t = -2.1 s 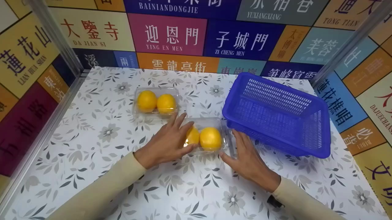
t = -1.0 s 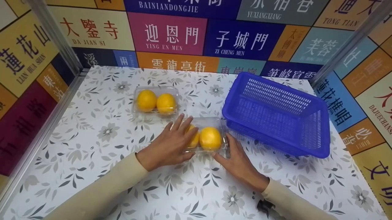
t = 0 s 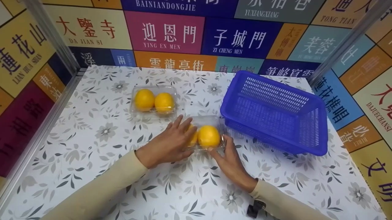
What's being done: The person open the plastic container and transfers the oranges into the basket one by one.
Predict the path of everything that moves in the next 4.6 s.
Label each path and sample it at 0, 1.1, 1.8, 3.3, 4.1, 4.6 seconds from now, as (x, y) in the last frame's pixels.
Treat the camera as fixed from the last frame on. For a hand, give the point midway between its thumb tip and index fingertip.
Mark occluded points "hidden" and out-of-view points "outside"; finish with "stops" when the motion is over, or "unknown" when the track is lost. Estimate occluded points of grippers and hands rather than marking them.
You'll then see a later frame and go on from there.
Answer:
clear plastic clamshell container: (200, 134) (199, 134) (198, 136) (198, 135) (198, 132) (197, 126)
left hand: (199, 136) (196, 136) (192, 139) (193, 138) (194, 113) (191, 99)

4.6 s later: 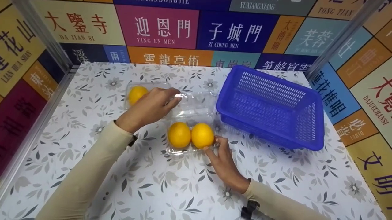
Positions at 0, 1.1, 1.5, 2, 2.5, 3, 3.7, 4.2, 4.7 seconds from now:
left hand: (186, 95) (169, 81) (167, 84) (168, 99) (163, 108) (164, 117) (170, 127) (171, 130) (171, 131)

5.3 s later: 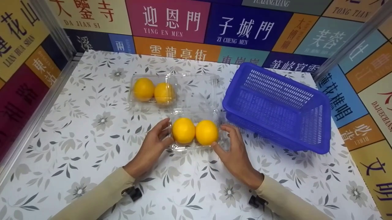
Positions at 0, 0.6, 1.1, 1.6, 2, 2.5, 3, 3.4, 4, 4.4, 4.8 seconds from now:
right hand: (220, 132) (211, 131) (206, 128) (201, 128) (196, 128) (190, 128) (187, 128) (187, 126) (190, 126) (191, 126) (194, 126)

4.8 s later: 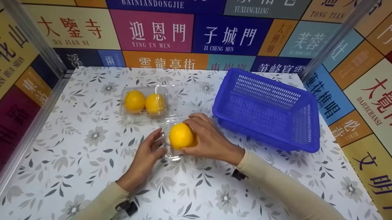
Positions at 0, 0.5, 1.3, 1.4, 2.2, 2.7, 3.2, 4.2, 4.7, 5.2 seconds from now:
orange: (181, 136) (185, 133) (194, 127) (196, 125) (217, 112) (229, 104) (239, 98) (243, 95) (243, 94) (243, 91)
right hand: (186, 134) (189, 132) (199, 124) (200, 123) (222, 109) (233, 101) (242, 95) (247, 92) (247, 91) (246, 88)

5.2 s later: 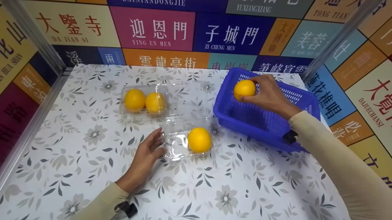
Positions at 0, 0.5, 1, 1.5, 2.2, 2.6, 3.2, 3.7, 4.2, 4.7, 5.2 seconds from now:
orange: (244, 91) (244, 90) (241, 96) (238, 102) (238, 106) stops
right hand: (248, 88) (247, 87) (244, 96) (240, 101) (244, 88) (244, 83) (232, 88) (225, 93) (217, 102) (211, 111) (208, 118)

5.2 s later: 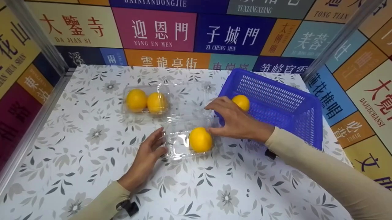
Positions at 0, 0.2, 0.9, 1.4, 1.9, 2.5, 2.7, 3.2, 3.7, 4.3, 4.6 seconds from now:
right hand: (209, 117) (208, 121) (205, 129) (204, 134) (203, 137) (203, 137) (202, 137) (202, 138) (200, 137) stops

